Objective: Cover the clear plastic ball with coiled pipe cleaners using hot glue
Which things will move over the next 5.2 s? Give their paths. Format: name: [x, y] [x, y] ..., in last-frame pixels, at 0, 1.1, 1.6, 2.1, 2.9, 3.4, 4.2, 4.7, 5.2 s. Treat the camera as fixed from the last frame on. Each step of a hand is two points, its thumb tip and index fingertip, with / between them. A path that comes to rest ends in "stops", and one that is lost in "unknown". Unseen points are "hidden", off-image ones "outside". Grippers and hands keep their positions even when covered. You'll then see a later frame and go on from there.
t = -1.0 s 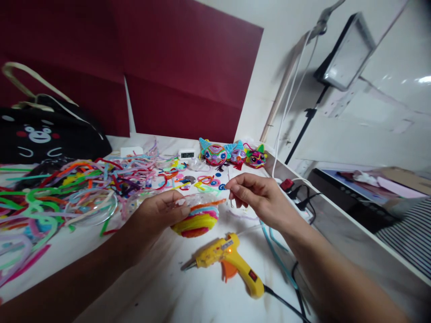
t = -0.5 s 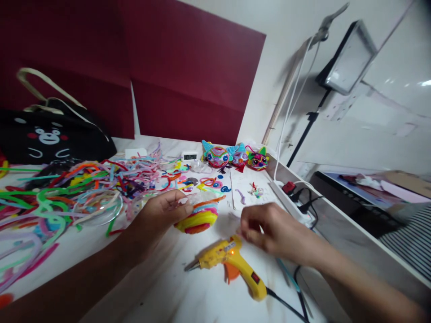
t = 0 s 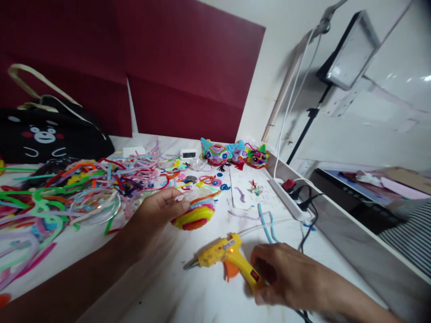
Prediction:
yellow hot glue gun: [229, 253] [227, 251] [226, 225] [230, 229] [236, 234] [235, 230] [233, 232] [233, 230] [236, 226]
right hand: [257, 301]/[264, 283] [246, 277]/[244, 265] [235, 254]/[231, 236] unknown

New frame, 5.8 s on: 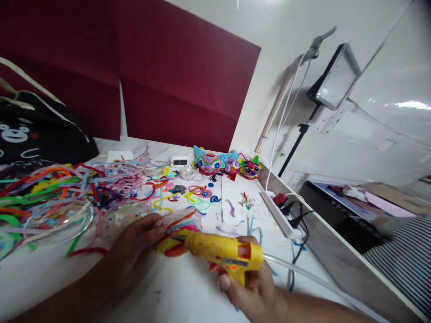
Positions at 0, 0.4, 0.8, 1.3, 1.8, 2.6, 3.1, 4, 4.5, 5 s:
yellow hot glue gun: [227, 255] [225, 253] [223, 249] [224, 246] [225, 251] [228, 252] [226, 252] [223, 257] [224, 252] [228, 248]
left hand: [176, 228]/[169, 227] [174, 223]/[168, 227] [173, 222]/[166, 225] [173, 222]/[165, 228] [174, 223]/[167, 228] [175, 229]/[171, 230] [178, 231]/[170, 236] [179, 232]/[169, 240] [177, 232]/[169, 236] [175, 230]/[169, 233]
right hand: [226, 281]/[223, 250] [223, 280]/[229, 253] [219, 272]/[226, 251] [220, 268]/[228, 247] [219, 269]/[227, 251] [220, 274]/[220, 256] [222, 270]/[220, 256] [221, 271]/[217, 258] [224, 269]/[218, 259] [226, 262]/[223, 253]

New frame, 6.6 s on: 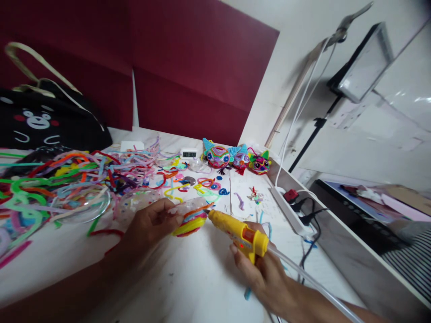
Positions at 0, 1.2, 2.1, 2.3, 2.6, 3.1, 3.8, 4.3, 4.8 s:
clear plastic ball wrapped in colorful pipe cleaners: hidden hidden [189, 216] [197, 228] [207, 238] [209, 245] [209, 249] [210, 254] [204, 234]
yellow hot glue gun: [239, 233] [233, 246] [206, 280] stops
right hand: [235, 249]/[233, 239] [224, 268]/[224, 258] [227, 252]/[230, 252] [234, 243]/[234, 226] [232, 244]/[230, 243] [231, 241]/[231, 247] [224, 244]/[236, 241] [229, 250]/[228, 244] [221, 223]/[225, 221]

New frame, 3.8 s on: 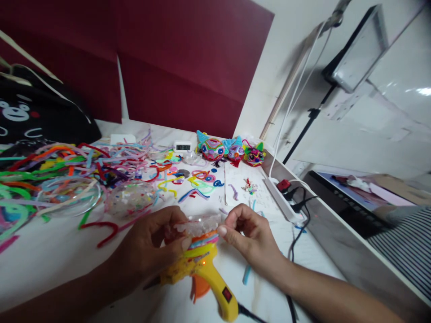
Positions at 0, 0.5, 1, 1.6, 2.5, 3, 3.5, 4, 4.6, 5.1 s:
clear plastic ball wrapped in colorful pipe cleaners: [201, 236] [201, 241] [193, 221] [203, 194] [207, 195] [202, 201] [197, 195] [192, 184] [195, 191] [171, 205]
left hand: [191, 238]/[178, 240] [193, 239]/[177, 238] [181, 200]/[182, 212] [197, 185]/[193, 183] [210, 186]/[196, 191] [206, 193]/[189, 195] [199, 188]/[181, 188] [193, 174]/[178, 180] [196, 176]/[188, 176] [173, 196]/[158, 203]
right hand: [215, 231]/[227, 228] [218, 236]/[219, 232] [207, 208]/[215, 209] [207, 182]/[221, 188] [213, 191]/[213, 186] [211, 183]/[204, 177] [214, 184]/[206, 173] [246, 162]/[245, 166] [236, 169]/[231, 172] [235, 177]/[231, 174]

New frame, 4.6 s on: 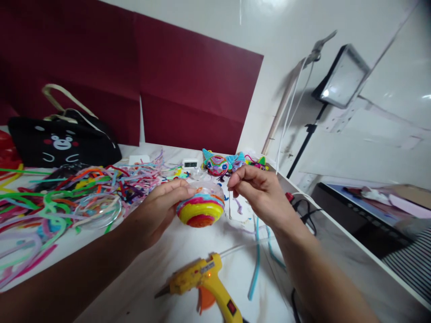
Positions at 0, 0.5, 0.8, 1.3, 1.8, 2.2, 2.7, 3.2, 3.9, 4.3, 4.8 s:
clear plastic ball wrapped in colorful pipe cleaners: [201, 204] [182, 216] [178, 220] [174, 218] [179, 217] [176, 217] [175, 218] [178, 224] [181, 227] stops
yellow hot glue gun: [205, 274] [205, 274] [205, 274] [204, 277] [206, 275] [203, 273] [215, 244] [233, 240] [229, 242] [229, 244] [227, 247]
left hand: [202, 191]/[195, 192] [183, 208]/[172, 214] [176, 212]/[167, 221] [173, 213]/[165, 221] [175, 214]/[167, 219] [173, 212]/[164, 219] [173, 212]/[163, 221] [179, 217]/[168, 225] [179, 224]/[171, 231] [180, 225]/[172, 232] [181, 226]/[173, 234]
right hand: [234, 184]/[230, 187] [235, 191]/[232, 188] [239, 216]/[235, 214] [220, 292]/[231, 289] [218, 309]/[223, 294] [224, 305]/[227, 289] [222, 274]/[230, 254] [229, 263]/[230, 244] [230, 267]/[228, 254] [230, 269]/[226, 250] [233, 272]/[227, 250]

